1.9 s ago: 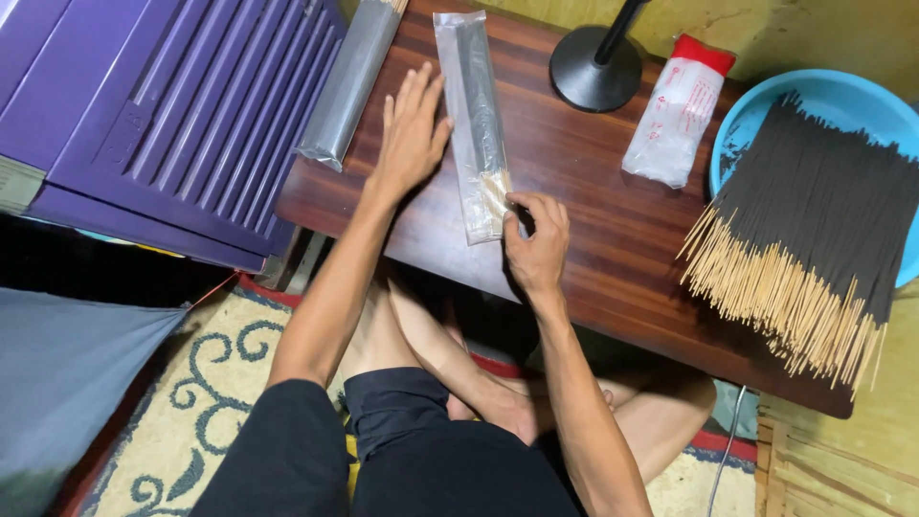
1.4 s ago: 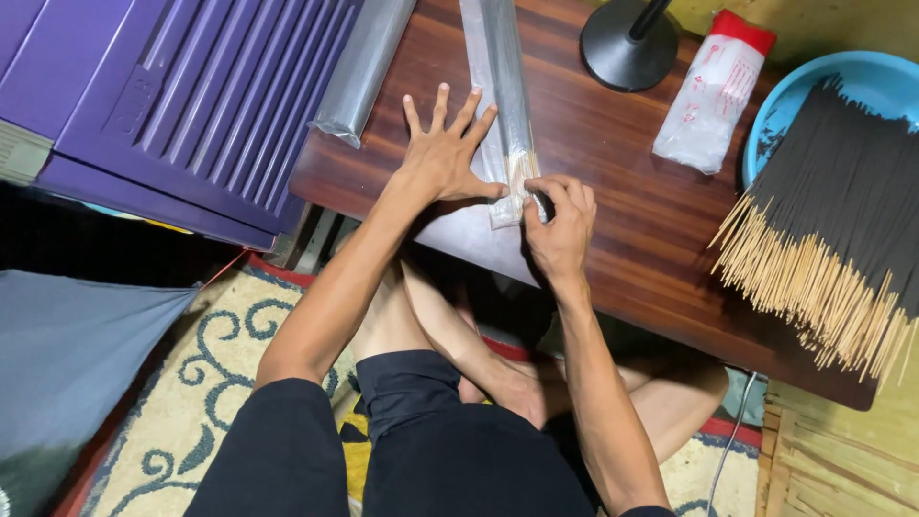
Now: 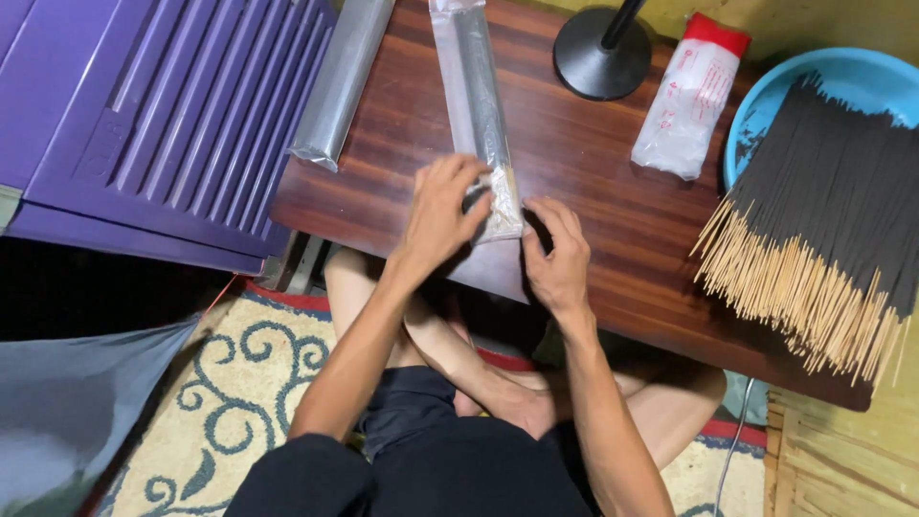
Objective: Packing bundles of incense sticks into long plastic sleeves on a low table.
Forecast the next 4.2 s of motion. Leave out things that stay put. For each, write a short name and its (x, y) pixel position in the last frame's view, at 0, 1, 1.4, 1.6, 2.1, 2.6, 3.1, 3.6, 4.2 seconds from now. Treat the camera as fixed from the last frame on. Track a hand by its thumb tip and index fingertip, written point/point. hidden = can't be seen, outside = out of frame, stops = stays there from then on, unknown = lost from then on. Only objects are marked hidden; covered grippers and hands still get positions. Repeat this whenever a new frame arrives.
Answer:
clear plastic sleeve partly filled with incense sticks: (478, 115) (492, 122) (484, 130) (484, 130) (484, 130) (484, 130) (484, 130) (484, 130) (479, 143)
single black incense stick: hidden hidden hidden hidden hidden (906, 320) (552, 248) (505, 250) (489, 292)
left hand: (487, 192)/(488, 163) (504, 244)/(496, 234) (583, 259)/(588, 248) (708, 314)/(720, 300) (837, 356)/(838, 342) (665, 289)/(679, 268) (489, 256)/(488, 228) (485, 247)/(479, 241) (479, 244)/(474, 244)
right hand: (524, 230)/(523, 202) (521, 242)/(526, 218) (637, 277)/(648, 257) (796, 328)/(805, 310) (845, 336)/(843, 345) (856, 350)/(870, 341) (542, 303)/(537, 287) (498, 303)/(496, 292) (500, 384)/(491, 367)

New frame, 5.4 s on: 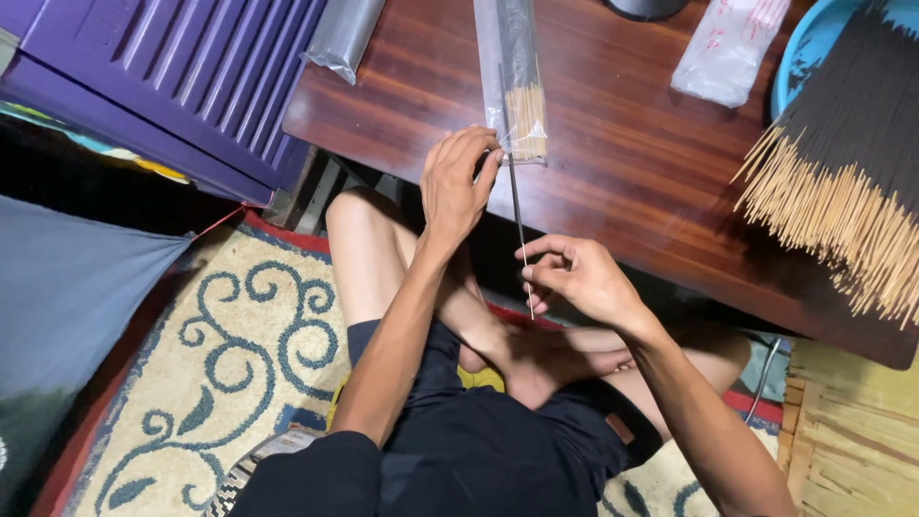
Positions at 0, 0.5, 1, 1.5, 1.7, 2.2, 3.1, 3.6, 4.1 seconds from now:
single black incense stick: (514, 192) (507, 112) (508, 114) (506, 81) hidden hidden hidden hidden hidden
left hand: (504, 151)/(500, 151) (507, 151)/(501, 151) (509, 153)/(502, 152) (509, 154)/(504, 151) (509, 159)/(507, 146) (509, 164)/(510, 150) (499, 104)/(500, 82) (509, 116)/(505, 82) (506, 123)/(502, 81)
right hand: (530, 273)/(522, 258) (520, 193)/(520, 176) (521, 235)/(519, 189) (515, 191)/(521, 175) (516, 183)/(528, 159) (517, 165)/(529, 150) (516, 165)/(531, 148) (514, 164)/(535, 147) (521, 167)/(533, 147)

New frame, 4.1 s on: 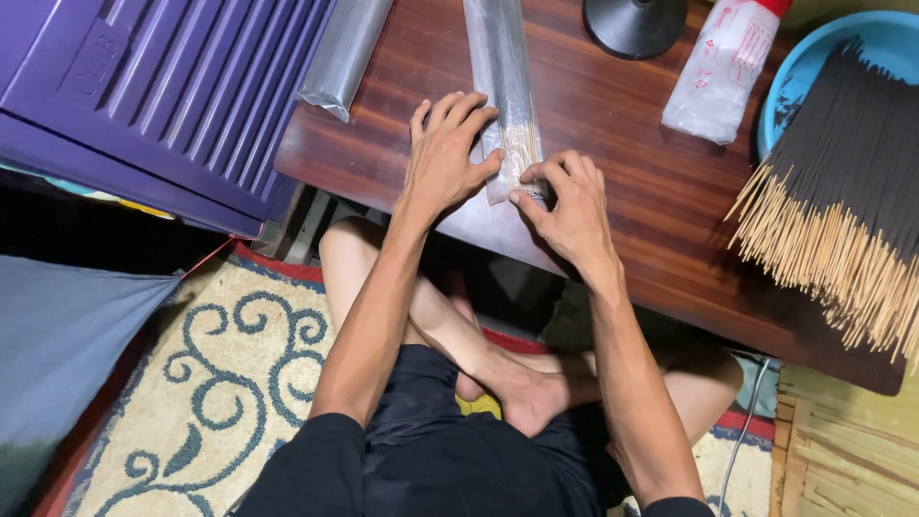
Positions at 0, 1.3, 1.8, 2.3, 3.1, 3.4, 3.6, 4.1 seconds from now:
clear plastic sleeve partly filled with incense sticks: (504, 83) (501, 63) (504, 62) (498, 61) stops
left hand: (498, 156)/(493, 115) (505, 188)/(496, 104) (506, 184)/(496, 102) (510, 184)/(496, 101) (509, 180)/(492, 98) (527, 182)/(515, 115) (640, 214)/(658, 167) (761, 287)/(776, 258)
right hand: (513, 200)/(524, 180) (532, 187)/(527, 183) (544, 189)/(538, 187) (543, 193)/(532, 187) (584, 197)/(577, 177) (836, 231)/(838, 216) (885, 253)/(880, 258) (874, 256)/(864, 261)

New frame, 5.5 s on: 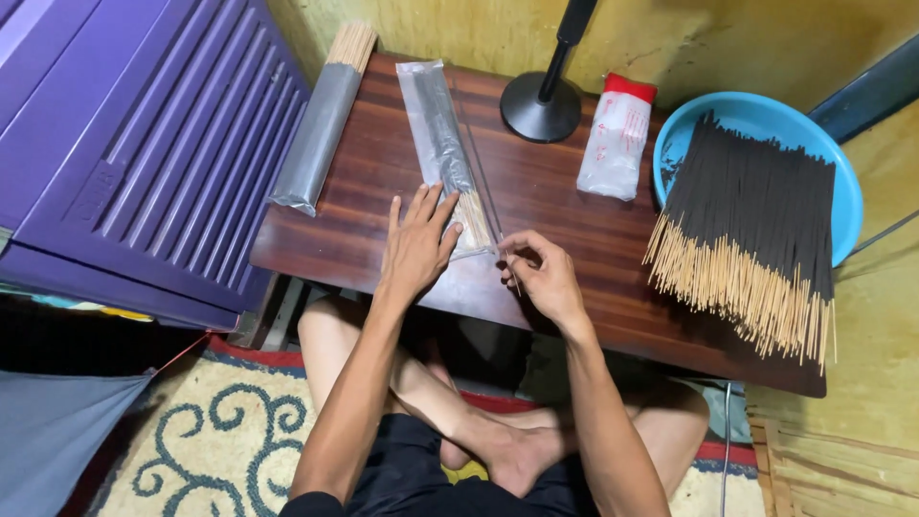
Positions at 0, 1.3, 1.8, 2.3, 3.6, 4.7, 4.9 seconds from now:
clear plastic sleeve partly filled with incense sticks: (447, 158) (436, 155) (422, 142) (431, 129) (435, 138) (437, 150) (434, 146)
pair of black incense sticks: (487, 194) (482, 217) (483, 217) (475, 225) (487, 307) (463, 262) (455, 250)
left hand: (459, 224)/(457, 195) (456, 224)/(445, 190) (447, 207)/(436, 174) (452, 225)/(445, 200) (443, 208)/(441, 209) (447, 225)/(442, 222) (447, 223)/(442, 219)
right hand: (511, 261)/(501, 248) (513, 271)/(507, 258) (519, 269)/(513, 257) (505, 289)/(496, 277) (518, 378)/(509, 373) (484, 340)/(472, 310) (484, 356)/(465, 290)

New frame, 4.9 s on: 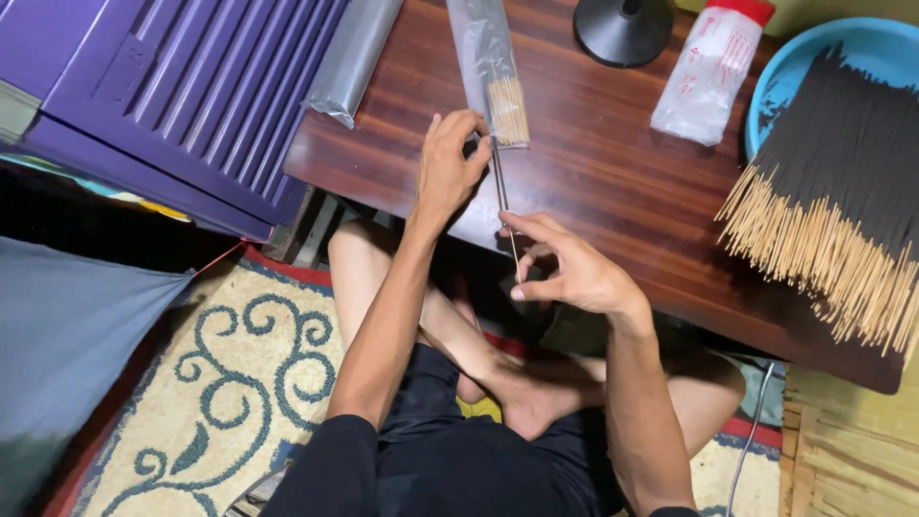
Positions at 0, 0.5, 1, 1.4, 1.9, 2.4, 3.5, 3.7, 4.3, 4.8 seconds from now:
clear plastic sleeve partly filled with incense sticks: (487, 49) (478, 46) (471, 41) (471, 37) (470, 39) (468, 43) (475, 26) stops
pair of black incense sticks: (498, 172) (497, 176) (503, 181) (506, 169) (489, 95) (486, 121) hidden hidden hidden hidden
right hand: (516, 291)/(504, 219) (534, 287)/(511, 231) (542, 299)/(519, 244) (539, 281)/(521, 227) (497, 206)/(490, 160) (503, 220)/(491, 180) (489, 159)/(489, 136) (488, 156)/(489, 134) (505, 165)/(492, 153) (506, 165)/(493, 151)

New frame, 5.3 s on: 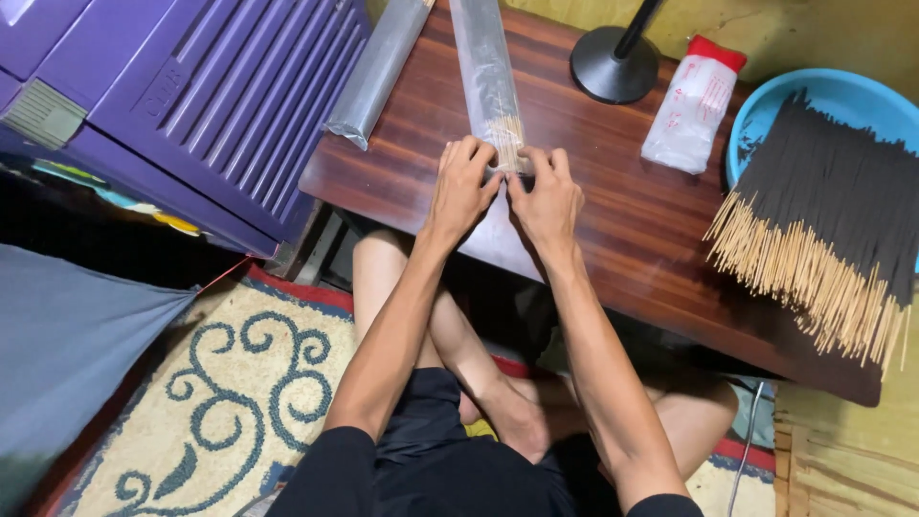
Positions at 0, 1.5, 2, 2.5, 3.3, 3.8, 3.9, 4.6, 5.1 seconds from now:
clear plastic sleeve partly filled with incense sticks: (485, 72) (484, 84) (486, 81) (487, 82) (486, 82) (500, 77) (507, 75) (524, 82) (524, 82)
left hand: (503, 176)/(492, 165) (497, 170)/(490, 165) (495, 176)/(480, 175) (496, 180)/(479, 171) (501, 185)/(485, 165) (505, 186)/(493, 162) (503, 185)/(496, 160) (758, 245)/(766, 228) (857, 314)/(855, 292)
right hand: (512, 177)/(521, 156) (526, 175)/(524, 163) (527, 175)/(531, 161) (523, 183)/(525, 166) (519, 184)/(522, 170) (528, 182)/(531, 170) (531, 184)/(533, 171) (810, 260)/(823, 245) (859, 298)/(859, 308)

